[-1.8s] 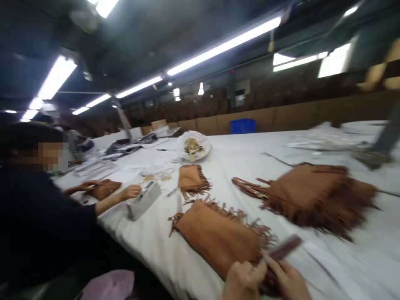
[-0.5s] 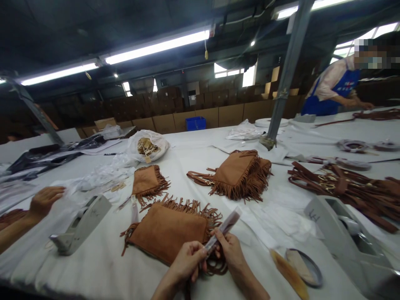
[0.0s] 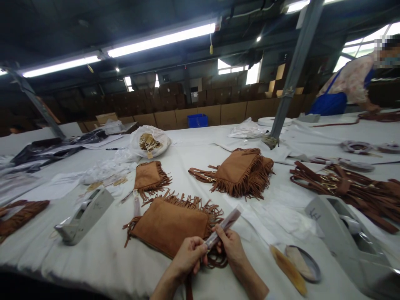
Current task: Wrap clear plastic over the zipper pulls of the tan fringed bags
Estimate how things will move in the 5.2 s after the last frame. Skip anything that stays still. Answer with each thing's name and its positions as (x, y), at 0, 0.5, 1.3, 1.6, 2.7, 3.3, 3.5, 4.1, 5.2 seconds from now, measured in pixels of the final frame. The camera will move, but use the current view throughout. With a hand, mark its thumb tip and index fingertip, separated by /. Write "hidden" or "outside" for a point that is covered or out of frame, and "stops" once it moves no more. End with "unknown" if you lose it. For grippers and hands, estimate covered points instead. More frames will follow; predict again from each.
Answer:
long clear plastic sleeve: (224, 227) (223, 227) (223, 228) (221, 231) (217, 230) (216, 231) (216, 232) stops
left hand: (209, 242)/(206, 250) (207, 243)/(205, 250) (208, 241)/(206, 252) (209, 244)/(207, 254) (205, 242)/(204, 256) (205, 242)/(204, 256) (205, 242)/(204, 256) (206, 244)/(204, 257) (205, 246)/(203, 261)
right hand: (216, 224)/(213, 231) (215, 224)/(212, 234) (215, 226)/(214, 232) (216, 226)/(216, 235) (282, 220)/(280, 226) (288, 252)/(296, 269) (290, 259)/(301, 276) (291, 262)/(295, 273) (394, 261)/(396, 270)

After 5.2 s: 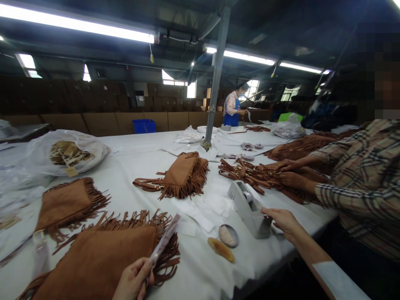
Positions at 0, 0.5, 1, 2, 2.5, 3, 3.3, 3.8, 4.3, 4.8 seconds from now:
tan fringed bag: (103, 262) (103, 261) (96, 265) (98, 262) (97, 263) (99, 260) (94, 262) (95, 263) (96, 262) (98, 261)
long clear plastic sleeve: (165, 239) (165, 240) (162, 238) (161, 233) (159, 234) (159, 232) (153, 229) (152, 231) (151, 227) (150, 227)
left hand: (151, 259)/(151, 277) (152, 259)/(151, 277) (151, 251)/(152, 263) (152, 255)/(155, 264) (151, 254)/(152, 264) (148, 244)/(147, 260) (139, 246)/(143, 263) (141, 249)/(146, 265) (139, 248)/(143, 257) (136, 247)/(142, 256)
right hand: (260, 209)/(262, 214) (270, 222)/(268, 230) (233, 247)/(233, 252) (150, 253)/(157, 267) (149, 251)/(157, 268) (146, 253)/(158, 270) (142, 253)/(152, 266) (146, 258)/(146, 253) (140, 255)/(142, 248) (142, 255)/(145, 239)

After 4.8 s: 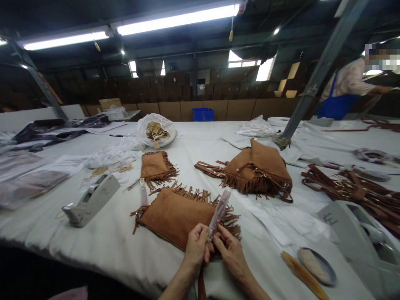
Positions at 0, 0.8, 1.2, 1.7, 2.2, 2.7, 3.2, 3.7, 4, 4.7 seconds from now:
tan fringed bag: (179, 219) (180, 218) (179, 218) (179, 220) (182, 218) (182, 215) (182, 218) (183, 214) (184, 214) (188, 209)
long clear plastic sleeve: (219, 212) (222, 215) (222, 217) (225, 216) (225, 215) (225, 215) (223, 216) (223, 214) (221, 214) (227, 203)
left hand: (208, 225)/(210, 234) (209, 225)/(211, 235) (209, 225)/(210, 234) (210, 225)/(211, 235) (216, 225)/(220, 236) (210, 218)/(210, 226) (164, 242)/(165, 243) (202, 236)/(200, 244) (212, 246)/(215, 262) (223, 230)/(231, 244)
right hand: (212, 234)/(211, 221) (212, 234)/(209, 229) (212, 235)/(210, 228) (217, 215)/(219, 226) (221, 214)/(217, 217) (224, 212)/(220, 214) (225, 207)/(220, 212) (226, 206)/(221, 210) (226, 207)/(221, 218) (224, 256)/(216, 246)

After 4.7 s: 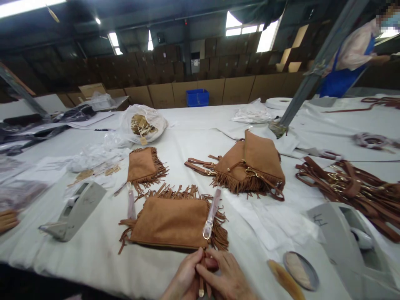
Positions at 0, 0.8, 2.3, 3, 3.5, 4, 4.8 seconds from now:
left hand: (206, 245)/(214, 259) (212, 250)/(220, 243) (212, 251)/(219, 248) (212, 252)/(217, 249) (212, 252)/(217, 249) (213, 253)/(217, 249) (209, 251)/(213, 256)
right hand: (207, 272)/(198, 264) (214, 248)/(210, 246) (231, 226)/(228, 229) (229, 225)/(227, 227) (227, 227)/(225, 228) (227, 227)/(224, 228) (228, 233)/(222, 228)

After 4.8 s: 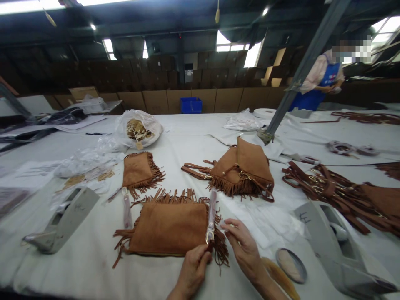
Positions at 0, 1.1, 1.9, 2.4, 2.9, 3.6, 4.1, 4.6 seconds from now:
small clear plastic piece: (223, 227) (213, 251) (214, 241) (221, 248) (223, 242) (226, 238) (225, 235) (221, 238)
left hand: (208, 251)/(212, 257) (210, 256)/(208, 265) (212, 244)/(210, 256) (206, 241)/(209, 254) (210, 249)/(208, 244) (207, 246)/(211, 246) (207, 243)/(210, 245) (209, 247)/(211, 247)
right hand: (227, 232)/(220, 227) (292, 265)/(288, 257) (254, 251)/(251, 251) (216, 247)/(223, 261) (221, 235)/(219, 236) (220, 233)/(217, 238) (217, 233)/(220, 248) (218, 232)/(219, 239)

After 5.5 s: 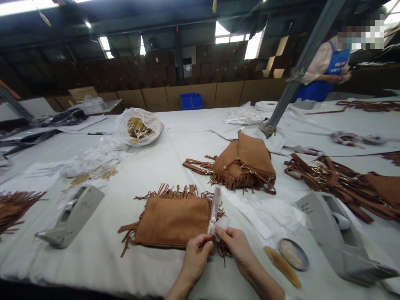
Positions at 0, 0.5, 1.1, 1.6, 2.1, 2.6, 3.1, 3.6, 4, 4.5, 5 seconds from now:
tan fringed bag: (173, 222) (173, 222) (173, 221) (172, 219) (170, 239) (174, 243) (173, 246) (172, 246) (172, 250) (169, 249) (171, 243)
long clear plastic sleeve: (215, 207) (215, 207) (215, 207) (216, 208) (223, 231) (223, 234) (223, 232) (223, 231) (223, 229) (221, 226) (222, 218)
small clear plastic piece: (221, 227) (216, 229) (217, 233) (220, 228) (204, 250) (206, 266) (209, 273) (207, 268) (208, 262) (206, 254) (210, 249)
left hand: (213, 241)/(216, 243) (212, 239)/(213, 235) (211, 250)/(213, 241) (208, 240)/(210, 240) (202, 271)/(195, 253) (202, 269)/(203, 265) (202, 270)/(204, 277) (199, 263)/(201, 262) (208, 265)/(206, 273) (209, 263)/(206, 261) (205, 259)/(204, 251)
right hand: (215, 226)/(215, 237) (210, 235)/(210, 241) (211, 236)/(210, 241) (210, 231)/(209, 236) (199, 260)/(200, 266) (204, 284)/(201, 281) (210, 266)/(207, 264) (209, 269)/(209, 273) (209, 260)/(212, 269) (208, 255)/(211, 261) (213, 248)/(216, 251)

